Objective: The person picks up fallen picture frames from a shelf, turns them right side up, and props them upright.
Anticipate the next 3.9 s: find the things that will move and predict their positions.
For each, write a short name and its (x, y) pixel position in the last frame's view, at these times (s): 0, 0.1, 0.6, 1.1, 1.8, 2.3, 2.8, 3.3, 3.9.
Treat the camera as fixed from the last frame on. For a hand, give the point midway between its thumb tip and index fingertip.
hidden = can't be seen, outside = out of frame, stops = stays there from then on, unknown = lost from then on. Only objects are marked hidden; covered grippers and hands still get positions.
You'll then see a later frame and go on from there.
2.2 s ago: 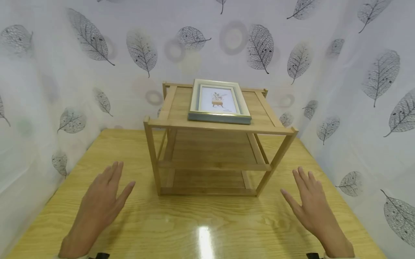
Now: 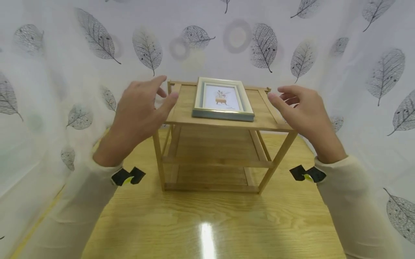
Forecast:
cream and blue picture frame: (222, 98) (222, 98) (222, 98) (222, 98) (222, 98) (222, 96) (223, 89) (224, 81) (227, 72)
left hand: (173, 87) (179, 86) (195, 100) (196, 104) (192, 105) (192, 105) (196, 97) (195, 98) (202, 92)
right hand: (273, 93) (269, 93) (249, 101) (245, 105) (247, 109) (247, 108) (248, 100) (248, 97) (250, 88)

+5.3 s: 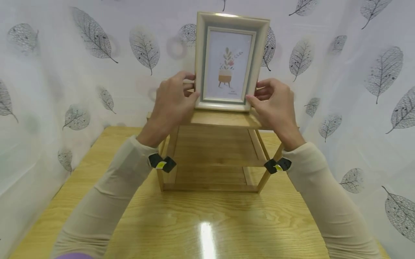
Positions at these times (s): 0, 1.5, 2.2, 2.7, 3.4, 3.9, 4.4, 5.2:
cream and blue picture frame: (228, 64) (225, 63) (227, 63) (219, 64) (223, 65) stops
left hand: (197, 84) (199, 85) (204, 88) (209, 90) (215, 86) (220, 80) (224, 86) (216, 86)
right hand: (250, 91) (244, 94) (213, 105) (210, 101) (214, 99) (218, 102) (221, 102) (222, 100)

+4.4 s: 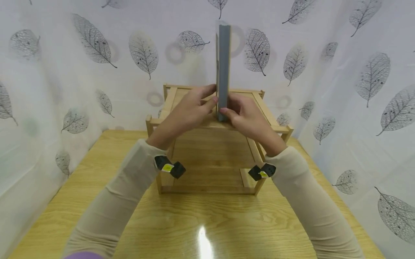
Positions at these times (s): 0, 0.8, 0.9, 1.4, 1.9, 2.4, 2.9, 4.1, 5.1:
left hand: (220, 90) (212, 89) (211, 89) (205, 93) (201, 95) (199, 95) (198, 90) (224, 100) (218, 101)
right hand: (217, 104) (218, 103) (218, 103) (219, 104) (220, 107) (220, 106) (221, 107) (224, 106) (245, 101)

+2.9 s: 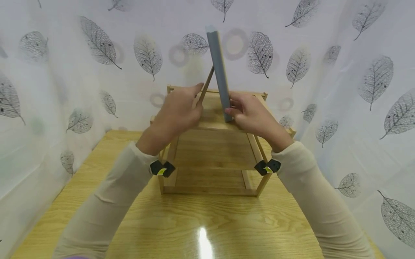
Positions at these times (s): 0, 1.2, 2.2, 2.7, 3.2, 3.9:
left hand: (203, 92) (228, 102) (222, 103) (217, 97) (211, 100) (205, 99)
right hand: (225, 109) (228, 108) (248, 103) (250, 102) (250, 99) (246, 102)

